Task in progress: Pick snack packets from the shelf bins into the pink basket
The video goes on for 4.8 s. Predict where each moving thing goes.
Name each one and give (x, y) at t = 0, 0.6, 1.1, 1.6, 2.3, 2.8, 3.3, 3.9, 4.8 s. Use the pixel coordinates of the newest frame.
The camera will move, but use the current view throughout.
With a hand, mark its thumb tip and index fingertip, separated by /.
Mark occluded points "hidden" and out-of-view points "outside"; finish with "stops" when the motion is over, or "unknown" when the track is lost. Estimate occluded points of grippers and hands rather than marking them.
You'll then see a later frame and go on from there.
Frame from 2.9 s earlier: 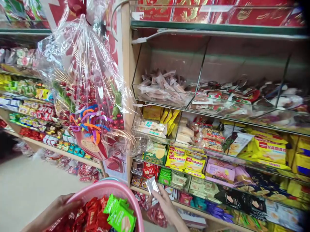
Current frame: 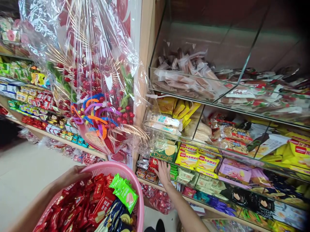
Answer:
pink plastic basket: (94, 204) (95, 205) (93, 207) (94, 207) (97, 213) (101, 216) (97, 221) (97, 212) (95, 213)
bunch of red snack packets: (154, 164) (154, 164) (156, 166) (158, 165) (165, 191) (106, 202) (100, 224) (95, 229) (95, 229)
left hand: (92, 174)/(90, 178) (95, 171)/(93, 175) (94, 171)/(92, 175) (97, 172)/(94, 175) (98, 170)/(95, 172) (105, 169)/(104, 170) (101, 173)/(100, 173) (100, 172)/(96, 174) (96, 173)/(93, 176)
right hand: (156, 167)/(158, 160) (158, 168)/(157, 165) (159, 168)/(159, 165) (160, 168)/(163, 166) (169, 192)/(165, 187) (112, 200)/(106, 186) (108, 214)/(102, 215) (160, 174)/(156, 171) (159, 164)/(154, 158)

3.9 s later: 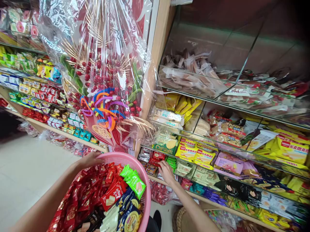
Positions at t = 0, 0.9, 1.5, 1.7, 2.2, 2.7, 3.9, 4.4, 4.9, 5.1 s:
pink plastic basket: (104, 196) (102, 196) (106, 202) (106, 203) (100, 207) (101, 208) (106, 204) (109, 197) (112, 192) (111, 189)
red snack packet: hidden hidden (146, 165) (120, 183) hidden hidden hidden hidden hidden hidden
left hand: (106, 161)/(101, 163) (103, 162)/(99, 165) (109, 161)/(106, 163) (109, 161)/(107, 162) (105, 164)/(103, 164) (108, 162)/(105, 163) (111, 161)/(107, 162) (114, 158)/(110, 158) (113, 156)/(110, 157) (112, 155)/(108, 157)
right hand: (160, 165)/(156, 163) (159, 157)/(154, 152) (148, 172)/(147, 161) (125, 189)/(118, 178) (112, 209)/(108, 200) (96, 229)/(96, 213) outside outside/(95, 226) (160, 170)/(156, 167) (159, 166)/(156, 163)

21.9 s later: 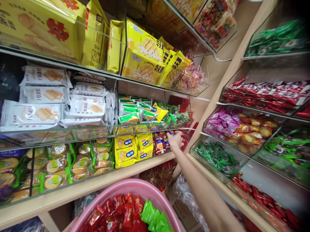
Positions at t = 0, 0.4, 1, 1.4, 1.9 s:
blue and orange snack packet: hidden hidden (166, 134) (169, 135) (173, 138)
right hand: (168, 133)/(175, 132) (159, 133)/(168, 132) (161, 135)/(169, 133) (165, 135)/(170, 133) (170, 142)/(173, 138)

